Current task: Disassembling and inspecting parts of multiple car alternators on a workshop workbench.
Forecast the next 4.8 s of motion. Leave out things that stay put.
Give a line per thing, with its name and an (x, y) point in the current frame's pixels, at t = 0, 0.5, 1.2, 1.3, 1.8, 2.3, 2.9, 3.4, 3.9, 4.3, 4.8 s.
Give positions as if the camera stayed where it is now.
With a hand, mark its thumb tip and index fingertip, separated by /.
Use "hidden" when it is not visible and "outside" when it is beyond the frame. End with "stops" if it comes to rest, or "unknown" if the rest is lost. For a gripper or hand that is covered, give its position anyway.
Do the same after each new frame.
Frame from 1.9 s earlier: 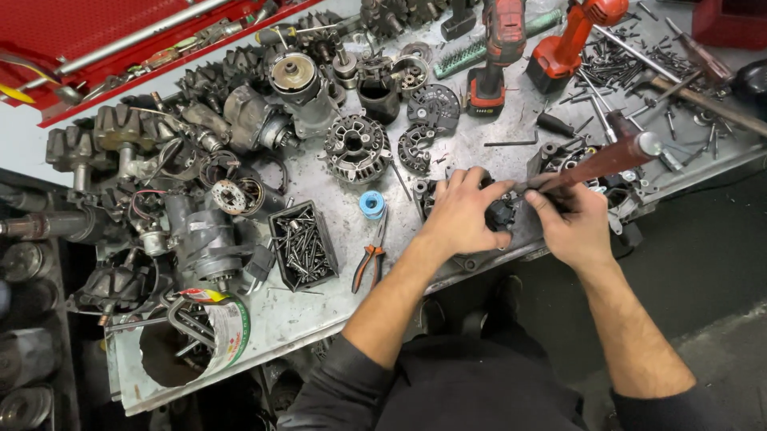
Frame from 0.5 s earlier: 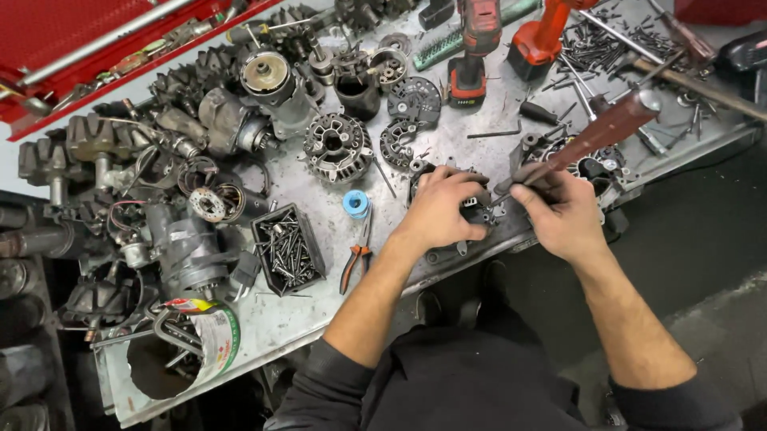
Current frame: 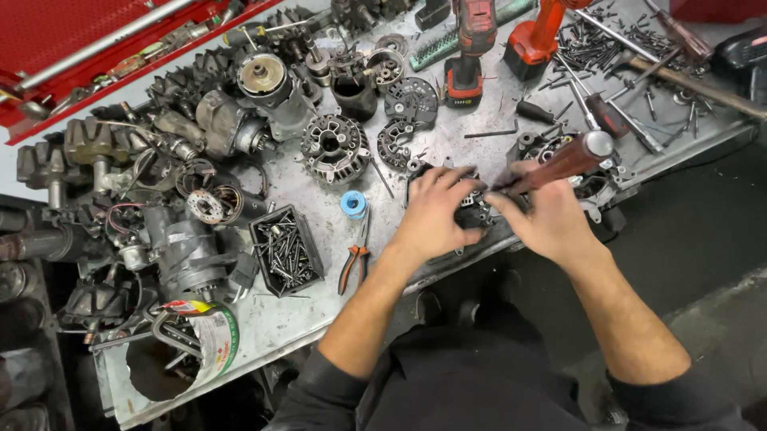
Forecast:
long screwdriver with red-brown handle: (551, 169) (536, 157) (534, 151) (528, 151) (519, 146) (525, 142) (515, 135) (516, 132) (512, 132) (509, 162) (526, 165)
left hand: (479, 236)/(480, 185) (518, 279)/(516, 249) (505, 256)/(504, 252) (515, 267)/(515, 260) (476, 234)/(476, 218) (484, 226)/(479, 209) (478, 237)/(482, 220) (477, 233)/(479, 214) (480, 238)/(485, 218) (477, 223)/(473, 202) (527, 190)/(511, 153)
right hand: (489, 198)/(505, 183) (498, 201)/(502, 186) (506, 199)/(496, 170) (501, 200)/(496, 177) (499, 198)/(497, 180) (502, 196)/(498, 179) (499, 198)/(498, 175) (500, 194)/(498, 174) (498, 195)/(495, 173) (493, 209)/(501, 184) (505, 209)/(497, 182)

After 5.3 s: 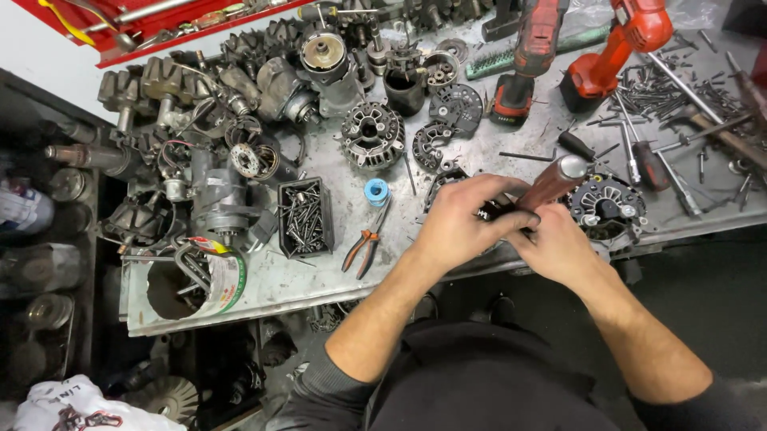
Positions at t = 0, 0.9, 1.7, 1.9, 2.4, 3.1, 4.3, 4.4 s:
long screwdriver with red-brown handle: (543, 189) (529, 198) (493, 218) (492, 220) (496, 218) (496, 209) (473, 234) (464, 227)
left hand: (528, 222)/(521, 188) (539, 231)/(533, 191) (515, 244)/(525, 230) (516, 244)/(524, 230) (519, 246)/(526, 232) (521, 242)/(527, 212) (473, 262)/(484, 230) (472, 254)/(486, 230)
right hand: (508, 233)/(512, 221) (504, 237)/(516, 229) (509, 248)/(481, 201) (512, 243)/(483, 202) (514, 250)/(491, 205) (502, 244)/(493, 194) (476, 251)/(520, 231) (487, 243)/(474, 207)

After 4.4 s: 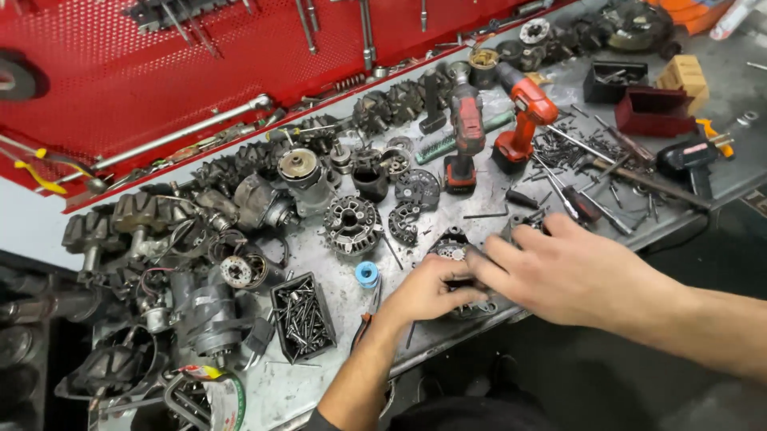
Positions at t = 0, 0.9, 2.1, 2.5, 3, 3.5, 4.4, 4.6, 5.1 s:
long screwdriver with red-brown handle: (477, 278) (499, 230) (472, 199) (469, 195) (466, 193) (460, 193) stops
small open alternator with black regulator: (458, 273) (437, 273) (451, 275) stops
left hand: (483, 303)/(486, 279) (466, 252)/(458, 235) (465, 238)/(469, 229) (463, 239)/(465, 227) (462, 238)/(459, 223) (457, 239)/(456, 230) (456, 234)/(455, 225) (458, 234)/(455, 222) (456, 236)/(451, 227)
right hand: (514, 282)/(494, 255) (513, 246)/(519, 220) (491, 195)/(506, 172) (481, 180)/(528, 169) (479, 193)/(485, 173) (465, 194)/(469, 156) (460, 185)/(467, 153) (456, 179)/(487, 163) (462, 185)/(458, 162)

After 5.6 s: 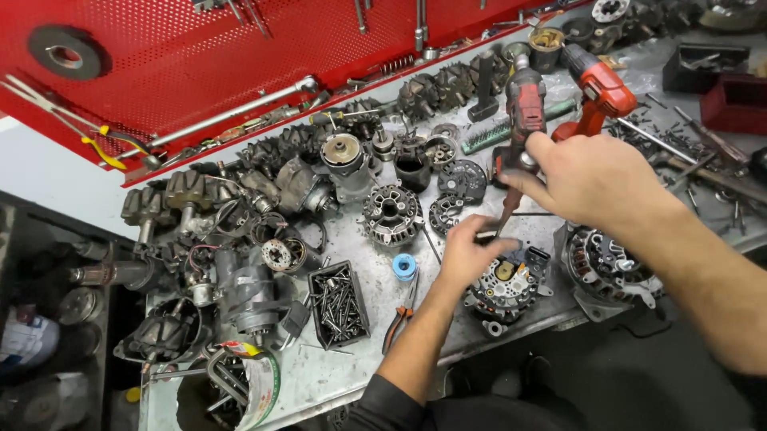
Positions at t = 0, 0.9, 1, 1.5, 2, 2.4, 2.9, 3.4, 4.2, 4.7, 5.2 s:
long screwdriver with red-brown handle: (513, 196) (511, 190) (524, 182) (512, 197) (515, 200) (505, 194) (514, 200) (514, 201) (512, 204) (513, 209) (487, 210)
left hand: (510, 239)/(499, 226) (538, 207)/(511, 157) (543, 198)/(522, 158) (556, 205)/(536, 170) (538, 216)/(519, 199) (533, 208)/(507, 198) (536, 211)/(515, 199) (534, 212)/(512, 197) (518, 232)/(498, 178) (513, 235)/(498, 209) (479, 314)/(477, 241)
right hand: (516, 183)/(549, 162) (500, 243)/(498, 224) (501, 242)/(500, 228) (497, 246)/(505, 242) (494, 250)/(501, 236) (492, 249)/(494, 240) (497, 250)/(494, 240) (497, 252)/(491, 241) (490, 245)/(490, 222) (506, 209)/(550, 186) (460, 224)/(477, 207)

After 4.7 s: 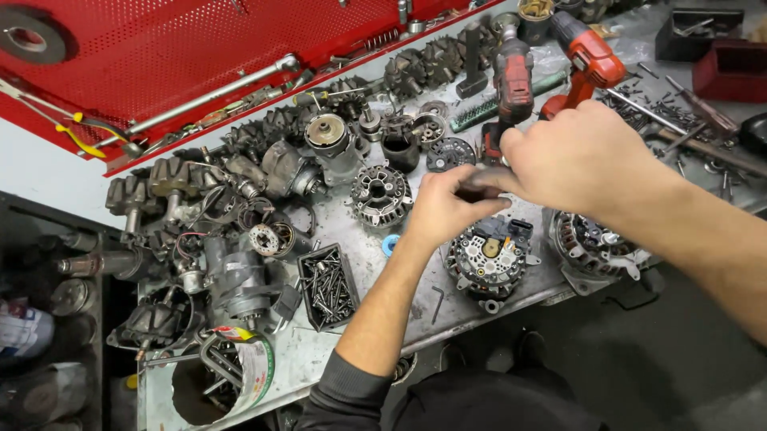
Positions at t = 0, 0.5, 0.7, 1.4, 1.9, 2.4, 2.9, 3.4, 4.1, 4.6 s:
long screwdriver with red-brown handle: (501, 182) (473, 184) (471, 205) (501, 213) (483, 212) (516, 239) (554, 245) (560, 225) (555, 251) (556, 251)
left hand: (503, 209)/(487, 183) (471, 290)/(469, 217) (479, 297)/(462, 227) (485, 292)/(436, 254) (487, 290)/(450, 256) (474, 302)/(488, 232) (504, 300)/(479, 246) (475, 305)/(490, 228) (506, 310)/(515, 275) (505, 307)/(516, 273)
right hand: (494, 182)/(539, 156) (445, 200)/(463, 182) (460, 182)/(476, 201) (534, 155)/(531, 196) (486, 179)/(495, 213) (520, 245)/(510, 276) (581, 220)/(567, 259) (576, 203)/(552, 221) (595, 220)/(583, 241) (607, 213)/(581, 236)

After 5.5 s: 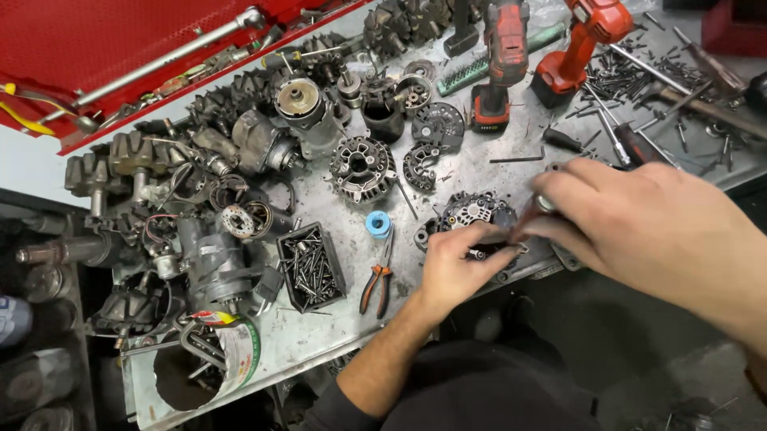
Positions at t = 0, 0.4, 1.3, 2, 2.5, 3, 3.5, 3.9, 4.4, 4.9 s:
long screwdriver with red-brown handle: (531, 218) (545, 231) (538, 231) (531, 229) (532, 237) (534, 240) (558, 260) (568, 216) (578, 222) (594, 175)
small open alternator with black regulator: (472, 229) (481, 228) (484, 226) (483, 227) (485, 227) (484, 229) (488, 239) (482, 230) (486, 240) (485, 233)
left hand: (517, 253)/(506, 233) (529, 266)/(508, 243) (527, 258)/(516, 232) (513, 255)/(512, 234) (516, 261)/(511, 243) (517, 261)/(508, 243) (500, 286)/(498, 221) (518, 264)/(477, 216) (506, 282)/(495, 222) (510, 260)/(478, 207)
right hand: (548, 240)/(557, 207) (536, 256)/(574, 216) (539, 258)/(566, 205) (547, 260)/(543, 199) (547, 267)/(594, 235) (540, 270)/(600, 246) (579, 281)/(552, 287) (622, 185)/(568, 207) (593, 214)/(578, 243) (655, 132)/(589, 173)

